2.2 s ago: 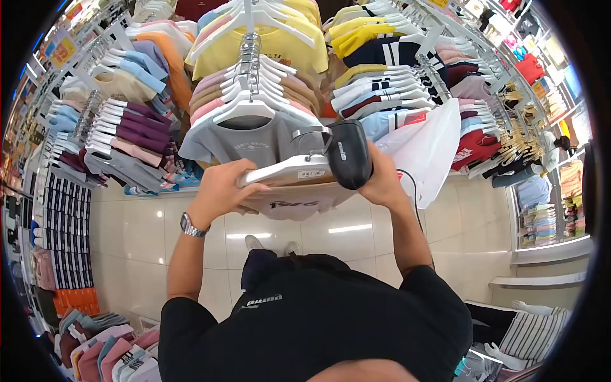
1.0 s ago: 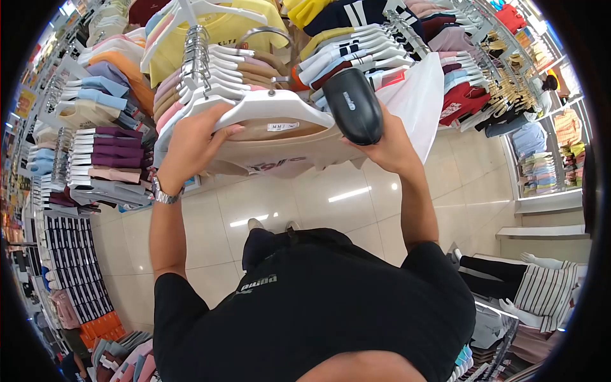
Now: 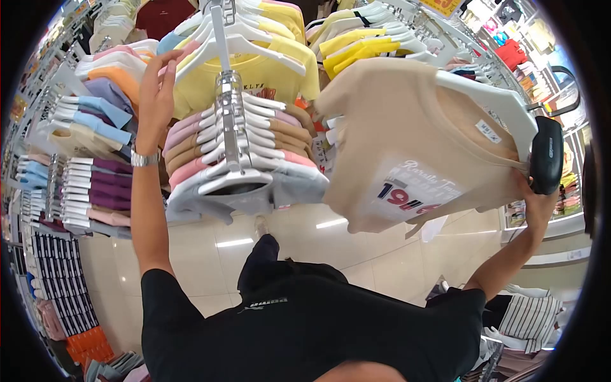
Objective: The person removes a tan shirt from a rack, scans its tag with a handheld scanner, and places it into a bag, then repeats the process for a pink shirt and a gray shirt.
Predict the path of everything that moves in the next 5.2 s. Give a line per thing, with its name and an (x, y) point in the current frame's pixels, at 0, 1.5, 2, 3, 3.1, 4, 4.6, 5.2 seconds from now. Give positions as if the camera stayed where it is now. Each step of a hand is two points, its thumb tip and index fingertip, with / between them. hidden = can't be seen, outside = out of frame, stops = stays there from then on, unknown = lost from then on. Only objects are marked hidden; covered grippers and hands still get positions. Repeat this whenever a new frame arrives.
tan printed T-shirt on white hanger: (415, 153) (285, 78) (270, 75) (273, 95) stops
black handheld barcode scanner: (546, 156) (323, 12) (303, 10) (357, 34) (359, 77) (259, 112) stops
left hand: (174, 61)/(181, 54) (212, 38)/(220, 47) (210, 54)/(202, 50) (161, 105)/(166, 117) (186, 104)/(194, 107) (253, 96)/(254, 122) (240, 94)/(242, 99) (189, 136)/(184, 144)
right hand: (519, 173)/(533, 154) (326, 29)/(327, 7) (310, 26)/(310, 6) (334, 53)/(336, 40) (326, 89)/(324, 76) (273, 124)/(255, 103) (279, 126)/(264, 110) (271, 132)/(259, 95)

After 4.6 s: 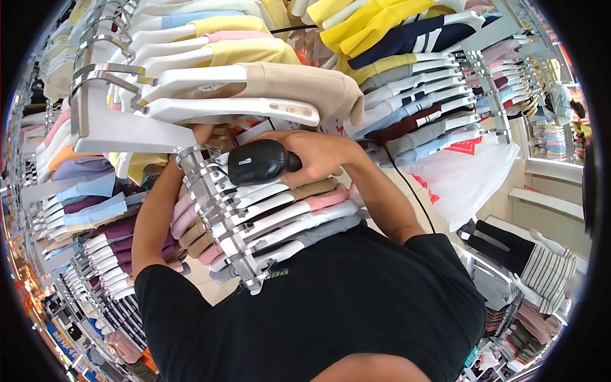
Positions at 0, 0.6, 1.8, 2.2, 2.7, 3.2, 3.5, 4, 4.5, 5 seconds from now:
tan printed T-shirt on white hanger: (263, 94) (263, 94) (234, 101) (239, 101) (239, 93) (239, 93) (239, 93) hidden hidden hidden
black handheld barcode scanner: (262, 162) (256, 164) (282, 159) (294, 165) (437, 230) (499, 233) (498, 228) (486, 212) (461, 175) (456, 169)
bright pink shirt: hidden hidden hidden hidden hidden hidden hidden hidden (454, 171) (437, 152)
white plastic bag with red print: (463, 177) (463, 177) (463, 177) (463, 177) (463, 177) (463, 177) (463, 177) (463, 177) (460, 161) (443, 148)
left hand: (219, 108)/(224, 108) (182, 169)/(181, 176) (133, 151)/(126, 141) (130, 151)/(121, 139) (113, 205)/(100, 189) (382, 274)/(383, 266) (437, 261)/(439, 248) (486, 250)/(483, 223) (466, 176)/(442, 165) (436, 152)/(423, 145)
right hand: (285, 178)/(257, 155) (278, 191)/(242, 141) (285, 190)/(279, 157) (297, 195)/(292, 161) (409, 264)/(411, 223) (485, 255)/(483, 234) (489, 239)/(492, 217) (482, 215)/(477, 205) (463, 166)/(454, 167) (458, 155)/(450, 156)

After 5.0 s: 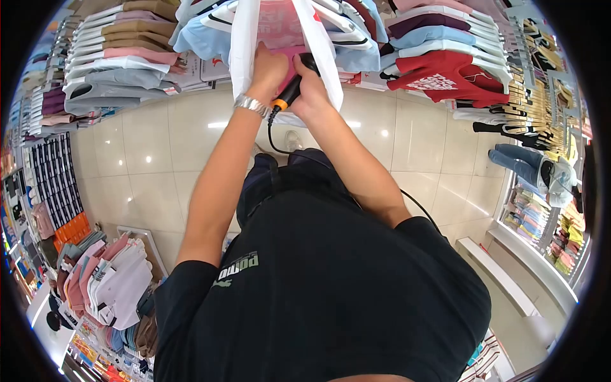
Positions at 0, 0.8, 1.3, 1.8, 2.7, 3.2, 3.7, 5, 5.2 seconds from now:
black handheld barcode scanner: (296, 78) (295, 80) (319, 64) (376, 112) (141, 190) (105, 117) (127, 68) (140, 166) (126, 160)
bright pink shirt: (289, 59) (285, 60) (270, 65) (291, 102) (107, 163) (85, 139) (106, 92) (110, 159) (95, 171)
white plastic bag with red print: (284, 46) (282, 47) (292, 50) (328, 65) stops
left hand: (277, 52)/(271, 46) (288, 56)/(271, 48) (292, 102)/(286, 79) (227, 136)/(216, 97) (98, 158)/(102, 142) (67, 127)/(75, 110) (106, 125)/(117, 102) (92, 164)/(100, 164) (89, 170)/(97, 171)
right hand: (297, 54)/(287, 55) (296, 53)/(287, 56) (293, 69)/(286, 65) (339, 157)/(321, 90) (139, 226)/(136, 188) (106, 154)/(104, 127) (108, 92)/(125, 61) (134, 157)/(142, 150) (121, 160)/(127, 150)

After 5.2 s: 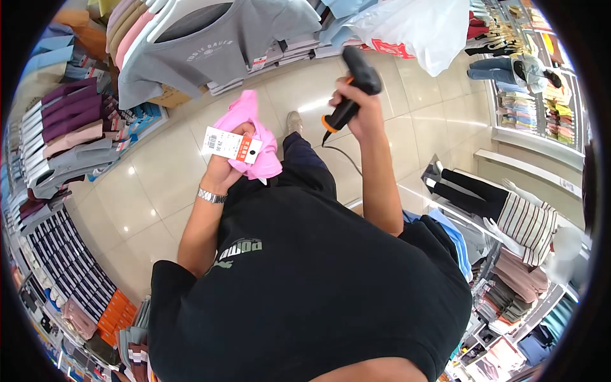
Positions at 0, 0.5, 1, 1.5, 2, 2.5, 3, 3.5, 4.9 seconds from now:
black handheld barcode scanner: (355, 84) (281, 124) (322, 72) (295, 80) (334, 126) (300, 61) (353, 63) (291, 77) (178, 227)
bright pink shirt: (250, 134) (263, 158) (278, 103) (256, 114) (241, 107) (251, 114) (235, 100) (214, 95) (259, 143)
left hand: (236, 136)/(247, 138) (247, 165)/(257, 168) (226, 156)/(231, 141) (243, 97)/(271, 86) (246, 105)/(250, 89) (221, 94)/(236, 89) (149, 94)/(174, 69) (182, 92)/(180, 70) (267, 86)/(280, 77)
right hand: (342, 87)/(344, 76) (270, 125)/(265, 125) (305, 103)/(302, 73) (282, 128)/(269, 85) (324, 169)/(307, 135) (280, 104)/(280, 80) (336, 71)/(342, 58) (274, 85)/(276, 75) (215, 240)/(188, 227)

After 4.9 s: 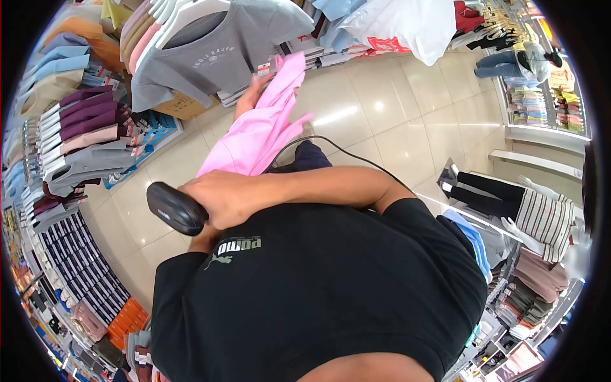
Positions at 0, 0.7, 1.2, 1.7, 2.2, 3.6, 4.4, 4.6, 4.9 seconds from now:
black handheld barcode scanner: (177, 208) (280, 75) (308, 20) outside outside outside (164, 49) outside (312, 34)
bright pink shirt: (256, 132) (222, 166) (272, 127) (264, 73) (246, 48) (237, 61) (259, 143) (267, 117) (239, 109)
left hand: (263, 81)/(277, 75) (239, 102)/(259, 71) (291, 158)/(280, 95) (164, 80)/(169, 78) (175, 68)/(161, 35) (115, 41)/(126, 38) (282, 127)/(286, 113) (278, 117)/(284, 97) (249, 83)/(262, 60)
right hand: (211, 223)/(187, 209) (287, 113)/(276, 58) (296, 63)/(299, 46) (347, 13)/(357, 4) outside (363, 17)/outside (152, 108)/(166, 91) (262, 25)/(273, 22) (292, 66)/(305, 56)

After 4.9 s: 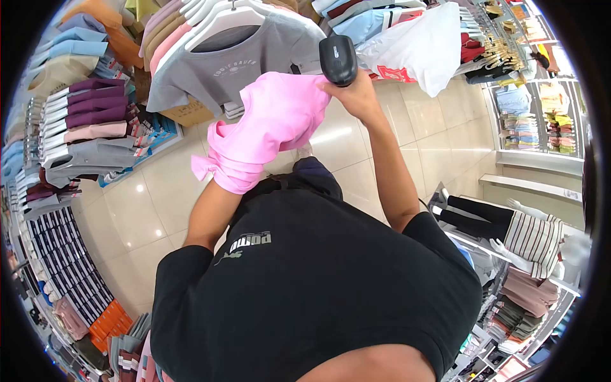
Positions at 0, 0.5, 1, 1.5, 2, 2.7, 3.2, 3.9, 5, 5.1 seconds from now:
black handheld barcode scanner: (338, 61) (405, 38) (383, 34) (346, 111) (393, 95) (406, 87) (332, 88) (314, 104) (353, 91) (357, 91)
bright pink shirt: (265, 124) (279, 112) (306, 126) (267, 118) (269, 108) (290, 99) (267, 128) (258, 131) (294, 118) (299, 117)
left hand: (283, 101)/(295, 81) (246, 126)/(259, 106) (287, 118)/(300, 107) (243, 100)/(259, 90) (157, 93)/(178, 79) (197, 113)/(220, 92) (282, 140)/(281, 119) (261, 128)/(267, 115) (292, 118)/(296, 97) (298, 121)/(302, 100)
right hand: (317, 89)/(328, 81) (396, 1)/outside (361, 7)/(363, 7) (360, 119)/(329, 98) (414, 110)/(381, 65) (431, 106)/(370, 44) (318, 113)/(308, 98) (299, 137)/(298, 121) (342, 119)/(339, 107) (346, 120)/(342, 109)

